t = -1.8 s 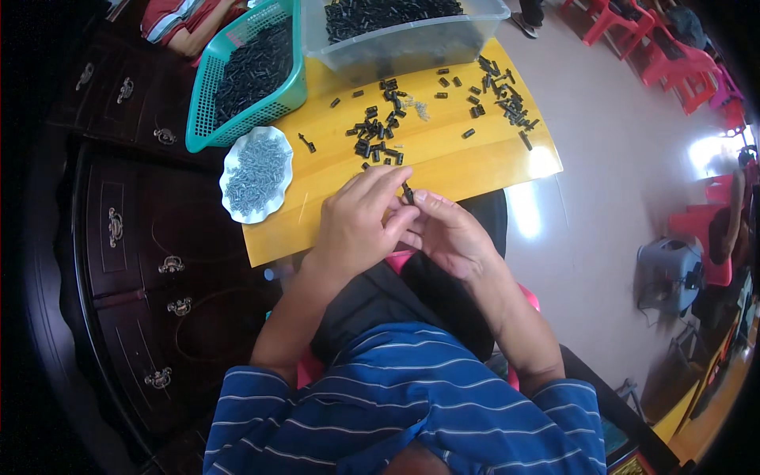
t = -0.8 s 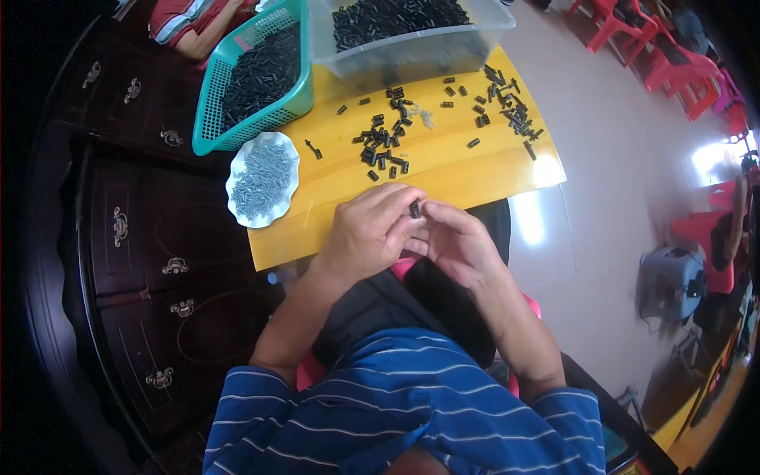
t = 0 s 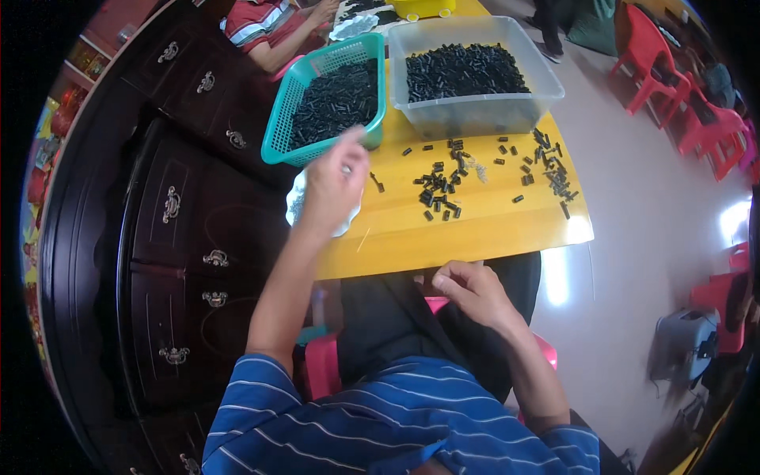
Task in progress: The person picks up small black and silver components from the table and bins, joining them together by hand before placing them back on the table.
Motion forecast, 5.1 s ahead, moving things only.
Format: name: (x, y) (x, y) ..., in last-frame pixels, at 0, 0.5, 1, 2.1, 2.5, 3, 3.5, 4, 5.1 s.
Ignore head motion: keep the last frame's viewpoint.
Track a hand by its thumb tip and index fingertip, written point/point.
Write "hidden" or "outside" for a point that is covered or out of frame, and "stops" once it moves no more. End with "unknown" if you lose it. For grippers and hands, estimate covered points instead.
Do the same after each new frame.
left hand: (365, 160)/(366, 135) (434, 215)/(433, 205) (439, 207)/(435, 201) (452, 196)/(457, 189) (460, 197)/(463, 191) (457, 190)/(472, 182) (453, 186)/(456, 179) (457, 192)/(467, 185) (468, 228)/(473, 189)
right hand: (442, 276)/(445, 286) (437, 283)/(442, 283) (439, 282)/(443, 279) (459, 250)/(461, 249) (451, 254)/(452, 253) (476, 238)/(468, 235) (469, 243)/(463, 240) (467, 244)/(460, 240) (491, 236)/(478, 229)

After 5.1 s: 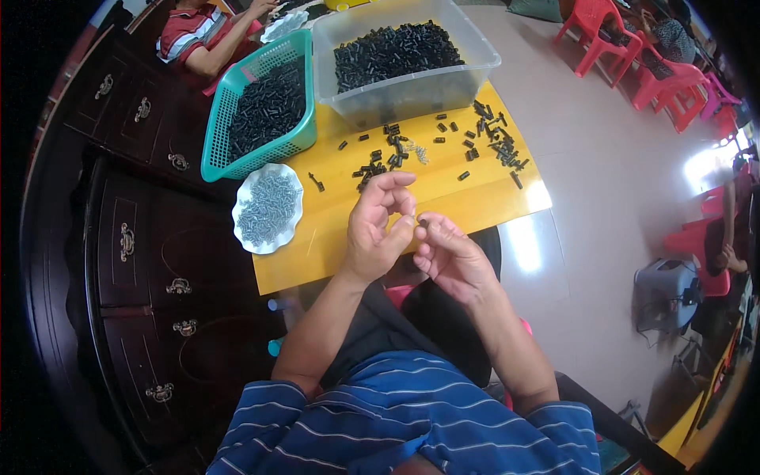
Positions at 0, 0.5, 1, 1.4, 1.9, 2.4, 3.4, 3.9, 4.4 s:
small black plastic sleeve: (423, 223) (420, 236) (405, 241) hidden hidden hidden (417, 231) (425, 222) (409, 221)
left hand: (411, 217)/(409, 175) (410, 232)/(411, 191) (392, 232)/(385, 192) (401, 245)/(401, 210) (398, 248)/(413, 225) (394, 250)/(402, 246) (373, 198)/(371, 185) (383, 191)/(386, 184) (385, 187)/(383, 184)
right hand: (437, 220)/(423, 215) (429, 231)/(418, 236) (410, 245)/(402, 238) (405, 254)/(397, 248) (408, 248)/(397, 258) (407, 252)/(396, 259) (427, 231)/(414, 223) (435, 219)/(428, 217) (421, 219)/(414, 218)

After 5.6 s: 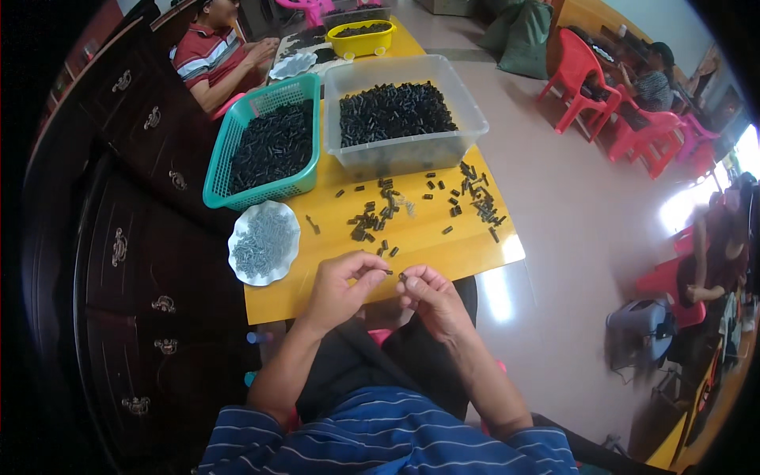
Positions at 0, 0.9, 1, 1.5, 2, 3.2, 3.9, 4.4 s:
left hand: (381, 272)/(382, 265) (389, 274)/(386, 269) (389, 274)/(386, 269) (391, 275)/(389, 271) (398, 283)/(404, 255) (400, 293)/(410, 273) (307, 209)/(306, 191) (367, 238)/(369, 231)
right hand: (411, 276)/(405, 272) (408, 280)/(403, 278) (407, 280)/(404, 278) (405, 284)/(406, 279) (409, 277)/(400, 274) (409, 280)/(397, 286) (381, 311)/(383, 315) (379, 311)/(383, 315)

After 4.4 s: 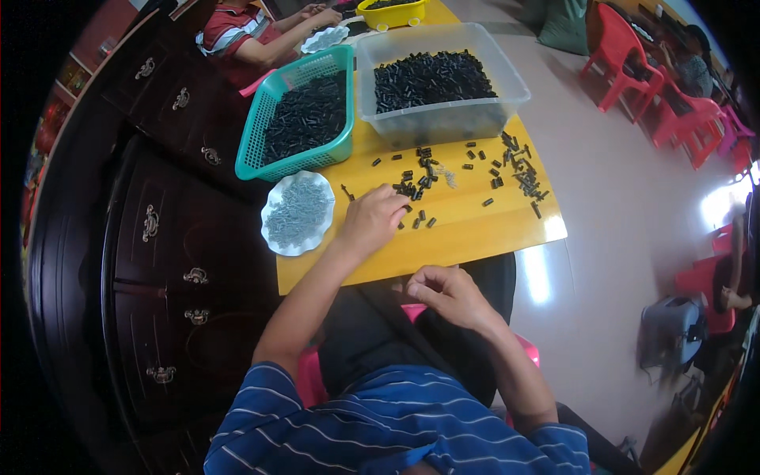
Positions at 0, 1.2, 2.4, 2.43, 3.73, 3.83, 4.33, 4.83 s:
left hand: (403, 209)/(405, 201) (444, 191)/(448, 183) (429, 232)/(429, 226) (430, 234)/(430, 228) (417, 182)/(416, 176) (420, 180)/(419, 177) (424, 182)/(424, 175) (411, 225)/(412, 217)
right hand: (412, 286)/(416, 289) (454, 241)/(449, 237) (451, 242)/(448, 236) (450, 243)/(447, 236) (447, 248)/(440, 247) stops

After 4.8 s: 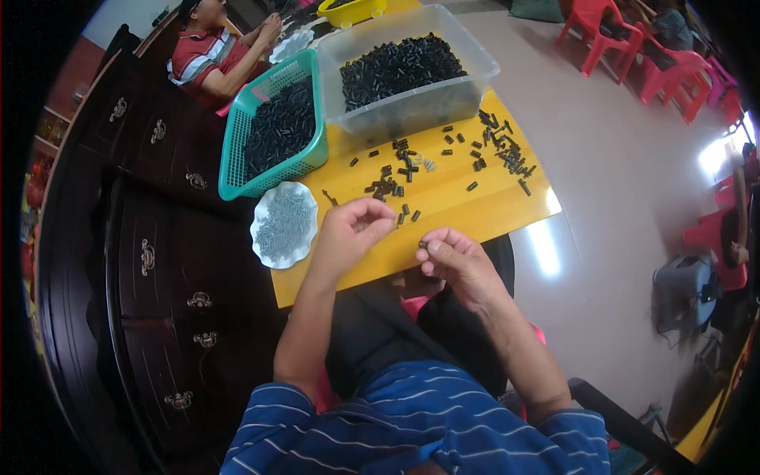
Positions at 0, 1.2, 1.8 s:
small black plastic sleeve: (424, 245) (406, 256) (414, 240)
left hand: (392, 222)/(392, 213) (397, 250)/(398, 243) (416, 243)/(423, 219)
right hand: (435, 239)/(427, 240) (412, 253)/(408, 251) (424, 235)/(417, 241)

